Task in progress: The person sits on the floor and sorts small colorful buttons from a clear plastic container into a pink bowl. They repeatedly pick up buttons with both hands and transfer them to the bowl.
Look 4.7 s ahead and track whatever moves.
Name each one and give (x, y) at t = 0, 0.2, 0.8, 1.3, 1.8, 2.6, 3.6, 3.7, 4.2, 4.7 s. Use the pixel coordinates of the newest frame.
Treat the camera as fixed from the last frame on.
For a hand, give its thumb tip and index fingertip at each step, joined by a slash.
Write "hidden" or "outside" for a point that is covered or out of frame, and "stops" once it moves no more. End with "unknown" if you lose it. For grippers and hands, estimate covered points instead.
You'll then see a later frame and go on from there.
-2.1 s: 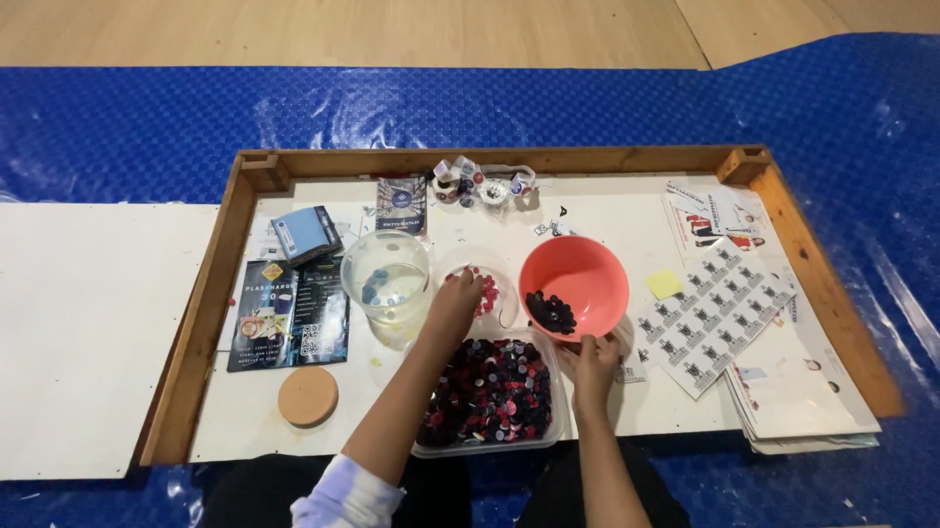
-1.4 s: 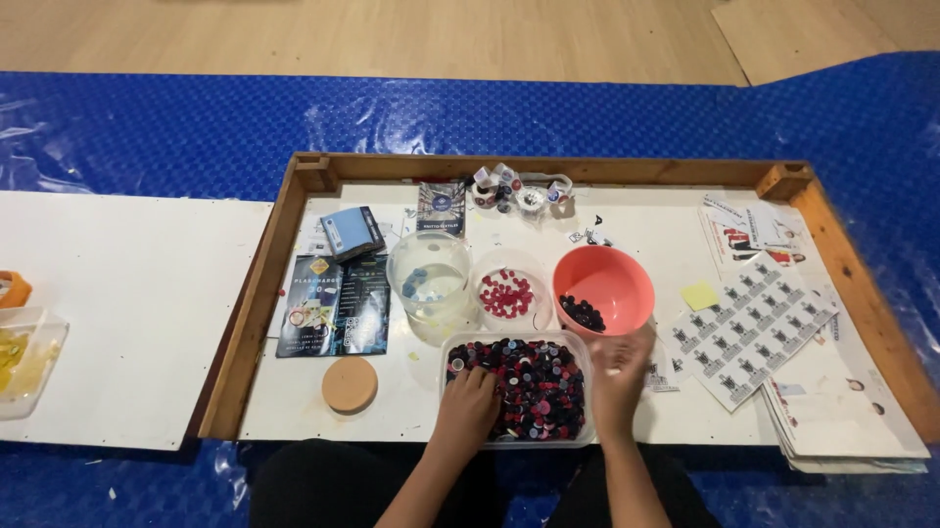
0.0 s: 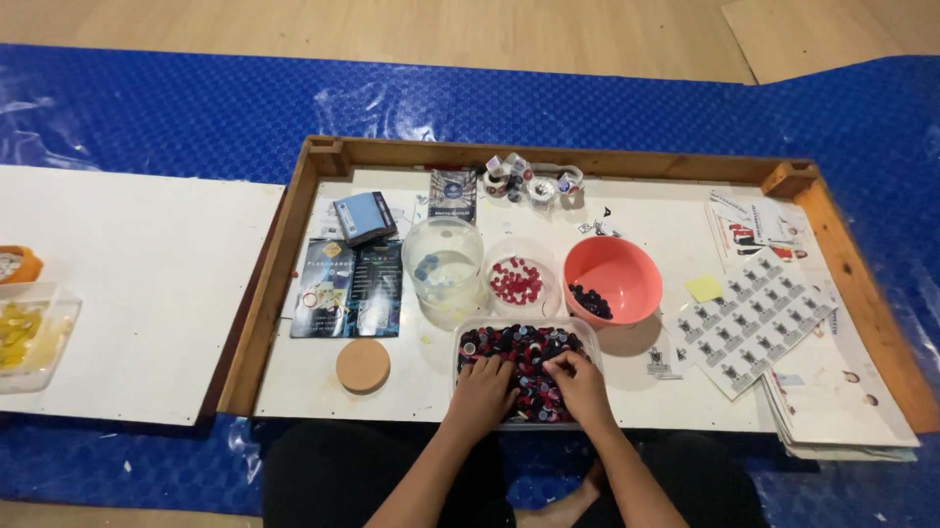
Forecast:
left hand: (516, 391)/(509, 373) (516, 387)/(509, 364) (519, 386)/(508, 368) (520, 391)/(517, 388) (520, 373)/(524, 353) (516, 383)/(522, 350) (506, 368)/(506, 353) (500, 357)/(499, 346) (532, 395)/(528, 380) (520, 404)/(518, 364)
right hand: (546, 363)/(547, 371) (532, 358)/(536, 358) (625, 311)/(629, 298) (535, 381)/(530, 363) (535, 373)/(530, 350) (524, 373)/(522, 364) (567, 353)/(567, 345) (545, 361)/(546, 345) (555, 366)/(550, 355) (533, 390)/(532, 360)

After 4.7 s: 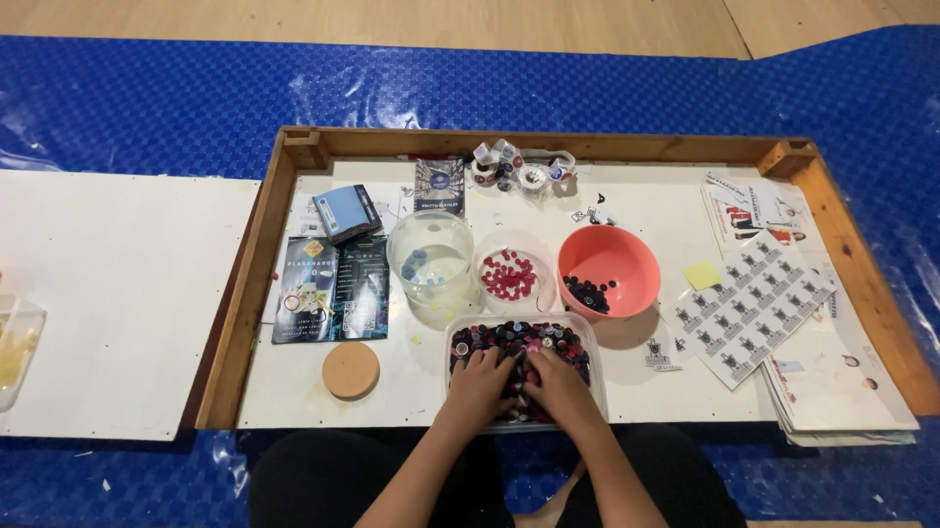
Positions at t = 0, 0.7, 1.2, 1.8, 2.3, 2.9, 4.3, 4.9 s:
left hand: (513, 403)/(510, 362) (499, 400)/(506, 366) (511, 378)/(507, 365) (511, 412)/(509, 399) (503, 387)/(503, 361) (529, 399)/(532, 368) (529, 402)/(526, 375) (537, 402)/(537, 398)
right hand: (526, 388)/(524, 357) (546, 395)/(537, 364) (533, 373)/(532, 365) (596, 331)/(600, 316) (541, 370)/(535, 365) (620, 320)/(623, 298) (550, 364)/(544, 362) (628, 318)/(627, 310)

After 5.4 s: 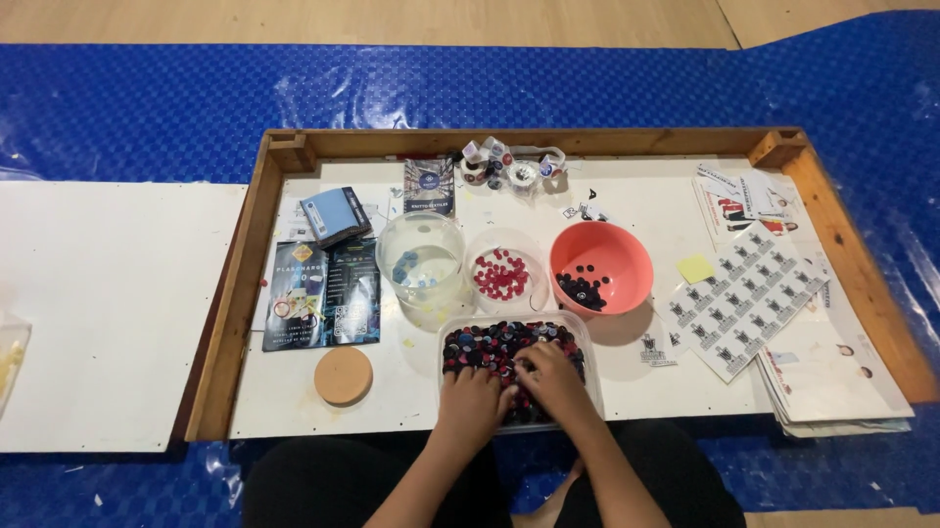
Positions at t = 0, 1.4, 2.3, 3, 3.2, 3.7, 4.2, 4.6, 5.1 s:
left hand: (515, 389)/(495, 390) (525, 401)/(508, 370) (511, 407)/(509, 390) (529, 415)/(521, 392) (525, 408)/(524, 386) (490, 390)/(488, 387) (493, 394)/(491, 373) (512, 403)/(510, 390) (497, 388)/(487, 373)
right hand: (517, 368)/(515, 361) (573, 339)/(573, 326) (500, 364)/(500, 361) (525, 275)/(522, 264) (534, 292)/(520, 287) (511, 381)/(506, 368) (533, 345)/(534, 347) (541, 294)/(536, 270) (540, 381)/(533, 369)

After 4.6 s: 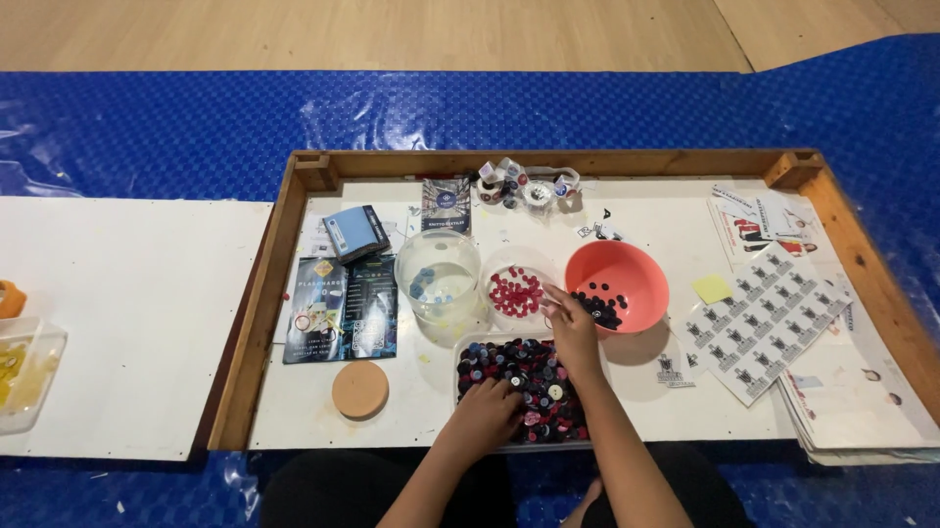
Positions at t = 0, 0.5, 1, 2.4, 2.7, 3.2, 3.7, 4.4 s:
left hand: (522, 416)/(520, 403) (507, 401)/(497, 386) (513, 399)/(502, 395) (525, 413)/(514, 399) (534, 424)/(533, 403) (521, 406)/(506, 393) (522, 409)/(512, 386) (508, 403)/(496, 386)
right hand: (550, 308)/(545, 284) (550, 395)/(542, 382) (521, 375)/(521, 362) (549, 368)/(546, 365) (614, 320)/(606, 309) (630, 334)/(629, 315) (549, 393)/(547, 383) (546, 378)/(541, 368)

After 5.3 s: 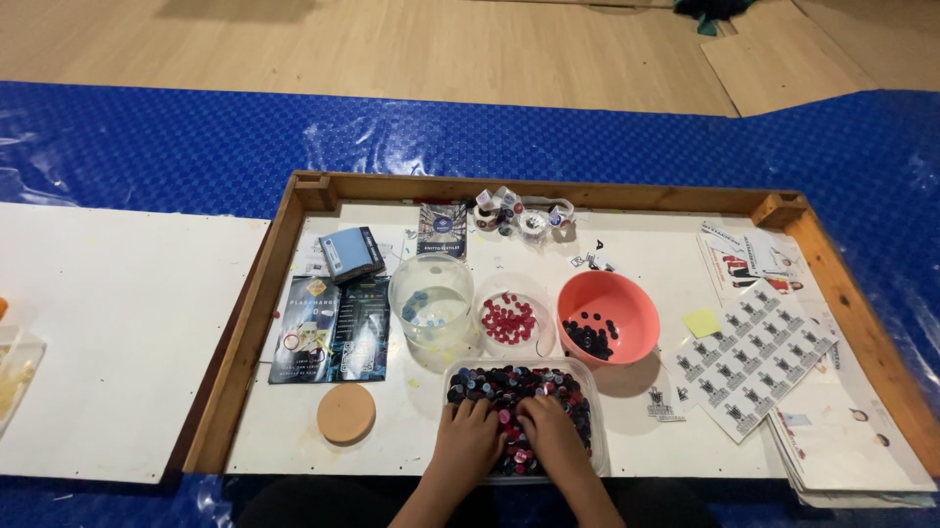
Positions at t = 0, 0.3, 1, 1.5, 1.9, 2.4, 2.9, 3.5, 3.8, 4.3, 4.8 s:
left hand: (505, 435)/(494, 423) (516, 448)/(507, 426) (514, 439)/(498, 426) (566, 444)/(573, 411) (506, 433)/(508, 415) (531, 454)/(539, 424) (501, 436)/(512, 430) (500, 440)/(501, 424) (500, 430)/(513, 420) (507, 437)/(505, 412) (511, 434)/(504, 414)
right hand: (521, 418)/(518, 416) (575, 380)/(574, 370) (587, 391)/(588, 371) (593, 384)/(586, 374) (585, 383)/(578, 371) (556, 397)/(552, 383) (538, 433)/(538, 400) (525, 419)/(525, 411) (532, 420)/(534, 408) (533, 417)/(535, 420) (551, 402)/(544, 395)

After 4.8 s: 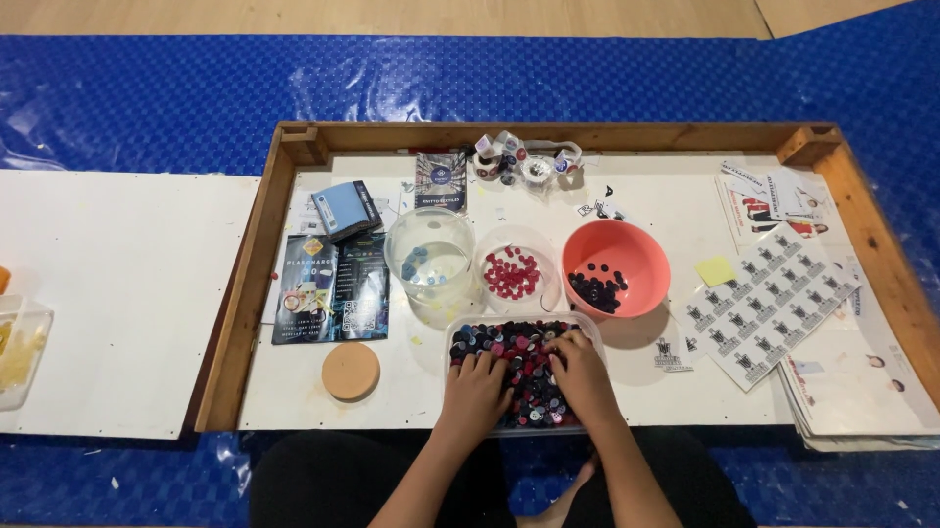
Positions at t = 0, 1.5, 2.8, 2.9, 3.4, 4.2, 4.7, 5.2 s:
right hand: (551, 356)/(544, 349) (555, 295)/(545, 286) (539, 380)/(539, 365) (545, 365)/(542, 346) (544, 376)/(539, 357) (551, 365)/(553, 353) (570, 350)/(573, 338) (625, 295)/(627, 284)

